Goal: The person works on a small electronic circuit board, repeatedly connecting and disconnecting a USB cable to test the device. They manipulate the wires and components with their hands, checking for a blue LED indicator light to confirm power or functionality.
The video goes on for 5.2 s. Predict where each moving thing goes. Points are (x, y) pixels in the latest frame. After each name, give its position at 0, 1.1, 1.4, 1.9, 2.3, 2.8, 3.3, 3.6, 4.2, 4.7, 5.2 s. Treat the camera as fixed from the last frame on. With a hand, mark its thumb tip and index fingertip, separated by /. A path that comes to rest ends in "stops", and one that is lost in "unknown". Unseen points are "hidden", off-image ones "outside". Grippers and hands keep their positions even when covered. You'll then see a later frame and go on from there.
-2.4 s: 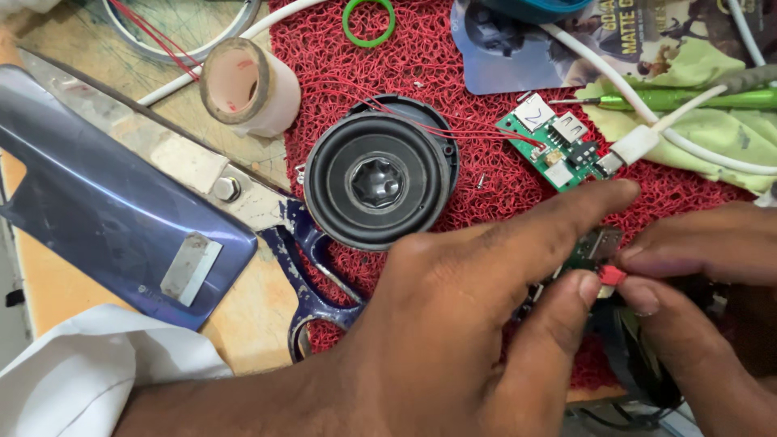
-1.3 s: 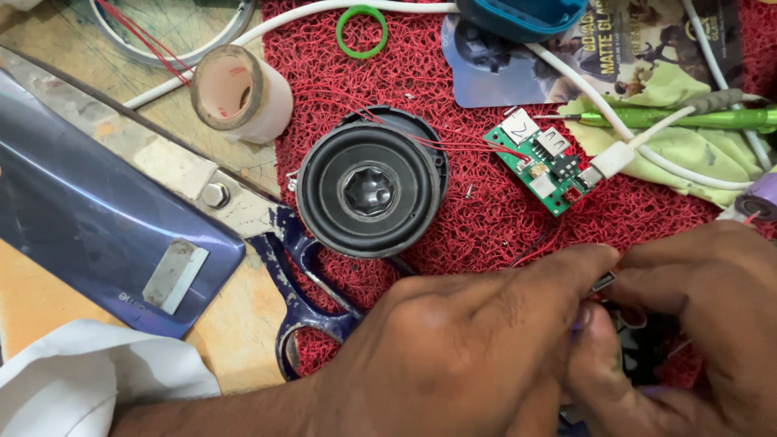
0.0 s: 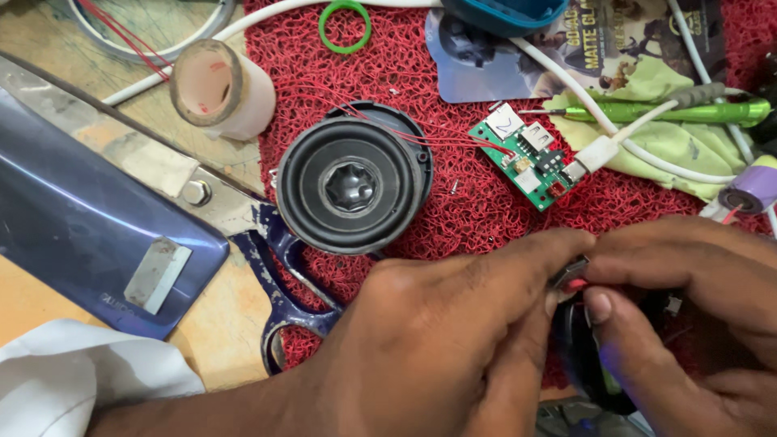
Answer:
dark green circuit board with blue LED: (566, 277) (535, 295) (551, 305) (542, 327) (553, 301) (523, 282) (542, 273) (552, 269) (553, 272) (554, 272) (562, 271)
green circuit board marked 2: (524, 155) (524, 155) (524, 155) (524, 155) (524, 155) (557, 144) (619, 200) (622, 186) (617, 184) stops
white USB cable with taped repair: (597, 153) (597, 153) (597, 153) (597, 153) (597, 153) (639, 159) (676, 224) (670, 225) (662, 226) (656, 228) (655, 226)
red connector with red and white wires: (577, 284) (570, 297) (554, 311) (556, 313) (561, 294) (584, 298) (619, 275) (629, 269) (629, 273) (628, 274) (635, 277)
left hand: (541, 313)/(563, 243) (559, 337)/(566, 284) (572, 351)/(552, 304) (570, 362)/(546, 317) (590, 339)/(589, 283) (566, 313)/(560, 227) (582, 286)/(579, 194) (591, 280)/(592, 184) (588, 284)/(595, 199) (590, 284)/(594, 199) (598, 287)/(606, 202)
right hand: (591, 291)/(593, 266) (572, 317)/(602, 290) (572, 314)/(596, 292) (578, 348)/(588, 290) (590, 332)/(600, 288) (627, 181)/(623, 133) (653, 245)/(652, 194) (650, 253)/(650, 198) (641, 254)/(645, 199) (636, 255)/(643, 201) (638, 248)/(647, 193)

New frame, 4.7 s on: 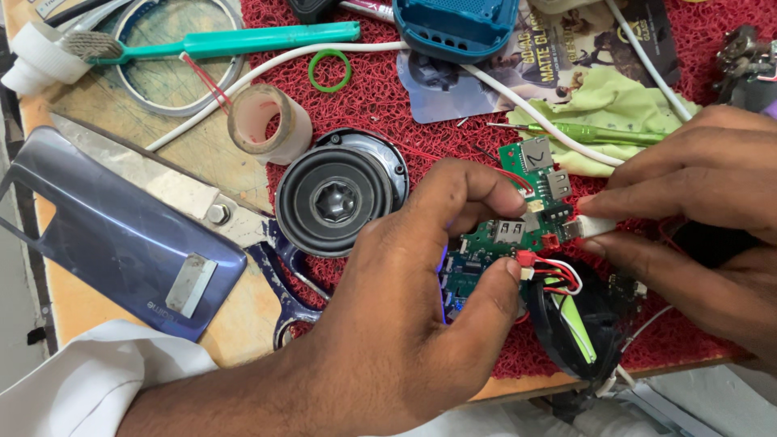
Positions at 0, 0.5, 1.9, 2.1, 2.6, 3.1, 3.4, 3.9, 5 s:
dark green circuit board with blue LED: (481, 265) (489, 264) (516, 332) (517, 343) (512, 340) (501, 347) (514, 345) (486, 354) hidden
green circuit board marked 2: (539, 192) (541, 190) (507, 204) stops
white USB cable with taped repair: (595, 226) (593, 224) (570, 208) stops
red connector with red and white wires: (539, 263) (547, 267) (550, 322) (552, 328) (537, 340) (551, 349) (566, 357) (583, 423) hidden
round black housing with green battery: (575, 318) (575, 318) (575, 318) (575, 318) (575, 318) (575, 318) (575, 318) (596, 399) hidden
left hand: (510, 273)/(509, 203) (517, 275)/(519, 204) (533, 342)/(519, 311) (526, 352)/(513, 322) (520, 356)/(512, 318) (513, 352)/(507, 317) (517, 351)/(516, 319) (516, 358)/(526, 311) unknown
right hand: (595, 253)/(591, 203) (595, 246)/(593, 195) (564, 304)/(571, 290) (566, 316)/(572, 298) (542, 334)/(559, 311) (553, 334)/(566, 317) (558, 333)/(573, 322) (557, 388)/(588, 351) outside

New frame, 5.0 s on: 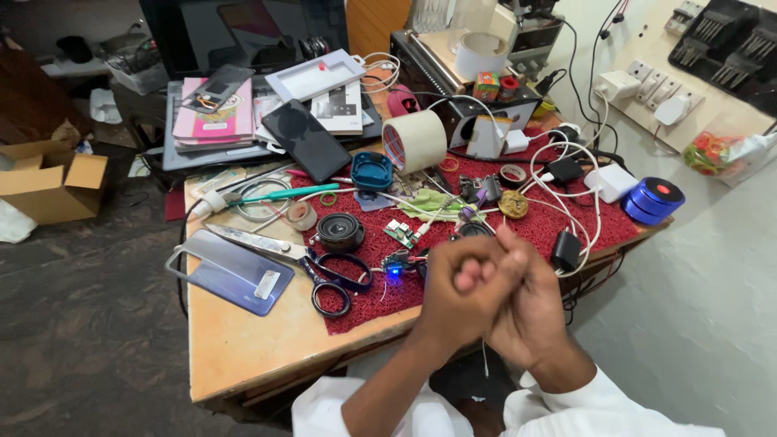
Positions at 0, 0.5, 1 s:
left hand: (524, 262)/(512, 279) (230, 306)/(212, 300) (221, 350)/(197, 351)
right hand: (514, 236)/(484, 269) (580, 384)/(550, 390) unknown

